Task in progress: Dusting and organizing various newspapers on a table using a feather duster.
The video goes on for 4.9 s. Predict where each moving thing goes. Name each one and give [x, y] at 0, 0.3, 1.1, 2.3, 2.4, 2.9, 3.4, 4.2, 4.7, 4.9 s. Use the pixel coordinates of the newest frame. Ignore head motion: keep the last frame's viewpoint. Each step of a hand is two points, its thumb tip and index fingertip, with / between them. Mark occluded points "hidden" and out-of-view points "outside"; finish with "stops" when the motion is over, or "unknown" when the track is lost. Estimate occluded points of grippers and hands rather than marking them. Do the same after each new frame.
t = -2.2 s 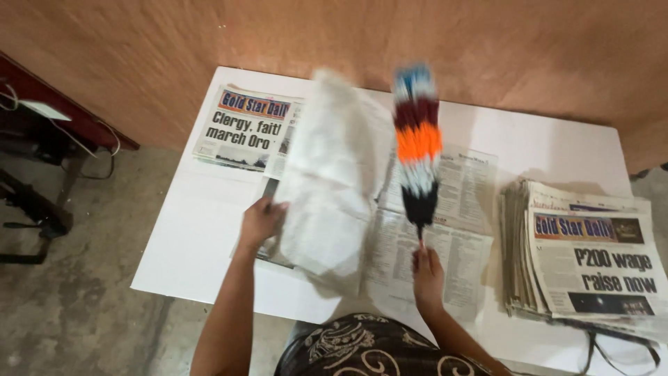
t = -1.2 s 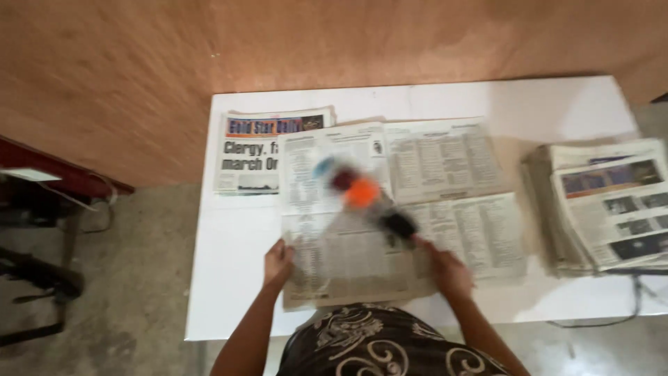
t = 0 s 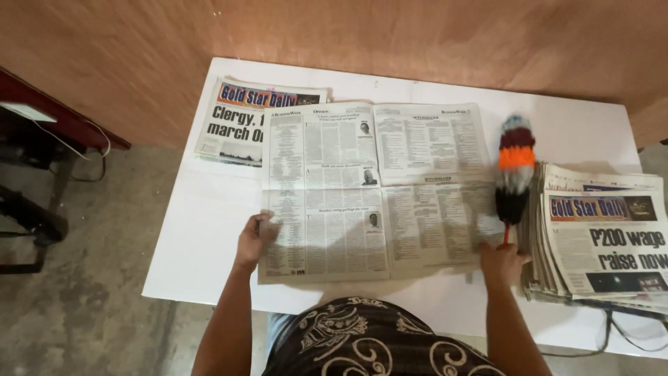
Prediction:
multicolored feather duster: [515, 172] [537, 168] [529, 95] [326, 176] [301, 224] [482, 159] [411, 136] [495, 177] [450, 178] [497, 162]
left hand: [274, 227]/[270, 219] [277, 228]/[276, 218] [423, 200]/[412, 175] [267, 219]/[263, 223] [264, 220]/[263, 223] [268, 220]/[264, 223] [268, 219]/[265, 223] [260, 216]/[259, 217] stops
right hand: [482, 245]/[500, 252] [490, 252]/[503, 258] [425, 217]/[453, 215] [397, 236]/[390, 222] [380, 256]/[375, 244] [467, 242]/[466, 223] [435, 216]/[433, 192] [486, 267]/[490, 248] [478, 267]/[479, 263] [491, 252]/[491, 240]

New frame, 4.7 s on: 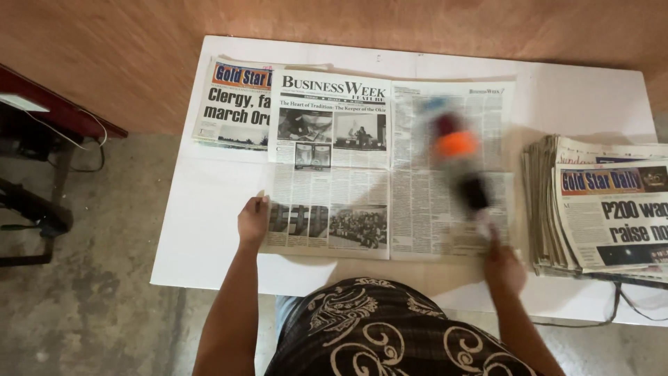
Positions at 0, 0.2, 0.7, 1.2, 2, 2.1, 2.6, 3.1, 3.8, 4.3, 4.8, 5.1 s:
multicolored feather duster: [459, 159] [509, 141] [500, 124] [431, 168] [381, 112] [444, 90] [367, 199] [369, 192] [473, 156] [410, 176] [388, 181] [467, 138]
BusinessWeek newspaper: [390, 169] [390, 170] [392, 171] [388, 169] [394, 186] [394, 184] [386, 184] [388, 188] [384, 182] [379, 165] [379, 176] [377, 174]
left hand: [267, 200]/[266, 203] [265, 200]/[266, 203] [271, 204]/[270, 207] [277, 204]/[257, 193] [337, 218]/[334, 209] [330, 199]/[332, 210] [323, 222]/[306, 204] [330, 245]/[307, 214] [320, 227]/[315, 227] [313, 210]/[316, 210] [319, 205]/[325, 210] [297, 185]/[310, 192]
right hand: [488, 249]/[488, 244] [501, 233]/[502, 221] [498, 209]/[500, 207] [474, 238]/[487, 249] [398, 219]/[393, 214] [425, 206]/[405, 216] [445, 241]/[438, 229] [444, 242]/[438, 231] [492, 240]/[497, 241] [474, 242]/[476, 239] [474, 233]/[474, 227] [488, 219]/[492, 216]

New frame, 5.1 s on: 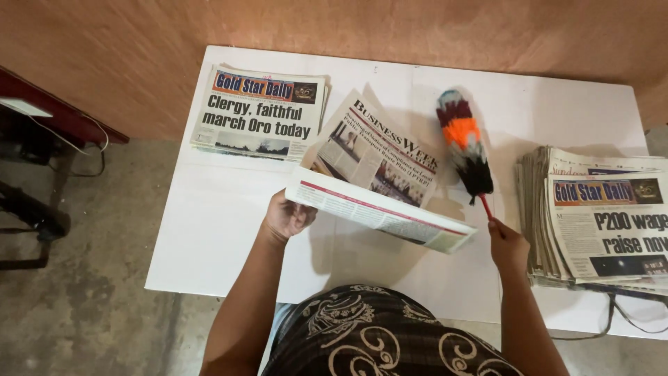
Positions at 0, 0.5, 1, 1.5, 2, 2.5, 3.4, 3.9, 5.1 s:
multicolored feather duster: [466, 145] [498, 134] [456, 141] [456, 153] [531, 123] [380, 175] [447, 151] [403, 75] [408, 55]
BusinessWeek newspaper: [376, 178] [362, 191] [357, 192] [357, 190] [371, 159] [377, 194] [373, 189] [321, 135] [269, 115]
left hand: [297, 188]/[310, 194] [360, 241]/[369, 214] [362, 240]/[361, 234] [362, 233]/[361, 232] [341, 165]/[337, 169] [339, 220]/[338, 227] [305, 203]/[307, 203] [250, 180]/[254, 179] [214, 187]/[193, 168]
right hand: [487, 226]/[490, 223] [489, 225]/[493, 221] [472, 220]/[473, 214] [473, 231]/[477, 230] [480, 229]/[470, 221] [442, 237]/[446, 240] [470, 230]/[471, 234] [387, 188]/[395, 179] [397, 160]/[401, 152]

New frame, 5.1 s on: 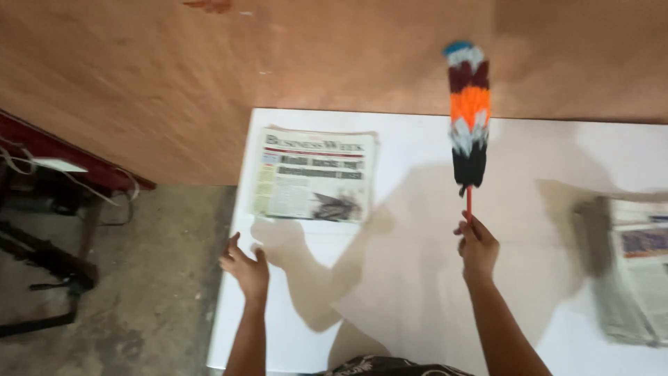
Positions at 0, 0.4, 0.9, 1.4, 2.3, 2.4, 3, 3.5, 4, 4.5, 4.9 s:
multicolored feather duster: [470, 119] [606, 160] outside outside [439, 253] [488, 229] [489, 229] [487, 230] [530, 225] [536, 221] [578, 222]
Gold Star Daily newspaper with P200 wage headline: [645, 277] [645, 277] outside [656, 266] [457, 250] [452, 251] [468, 254] stops
left hand: [263, 252]/[243, 236] [417, 259]/[422, 246] [639, 315]/[665, 303] [618, 272]/[600, 267] [404, 292]/[415, 294] [396, 290]/[410, 292] [424, 291]/[422, 296] [414, 288]/[407, 264] [420, 289]/[398, 251] [419, 290]/[405, 258] [416, 286]/[409, 269]
right hand: [464, 225]/[466, 214] [593, 287]/[591, 277] outside outside [521, 324]/[511, 305] [545, 313]/[540, 298] [543, 311]/[541, 297] [535, 318]/[531, 303] [547, 314]/[549, 307] [552, 312]/[554, 304] [559, 316]/[561, 308]

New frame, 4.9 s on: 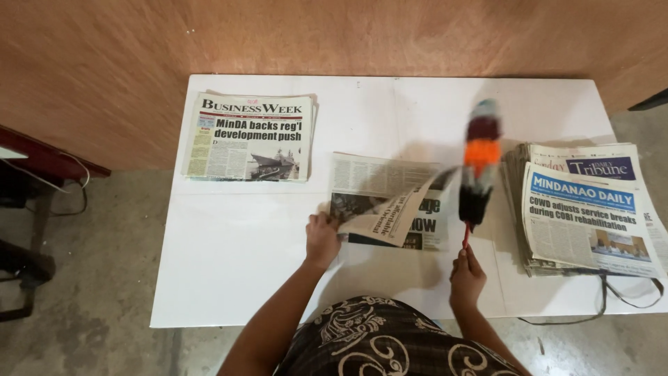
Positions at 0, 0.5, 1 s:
multicolored feather duster: [480, 165] [487, 130] [338, 199]
Gold Star Daily newspaper with P200 wage headline: [390, 204] [393, 166] [383, 187]
left hand: [344, 238]/[338, 222] [342, 178]/[328, 174] [347, 231]/[342, 213]
right hand: [463, 252]/[467, 246] [454, 237]/[460, 224] [406, 261]/[403, 245]

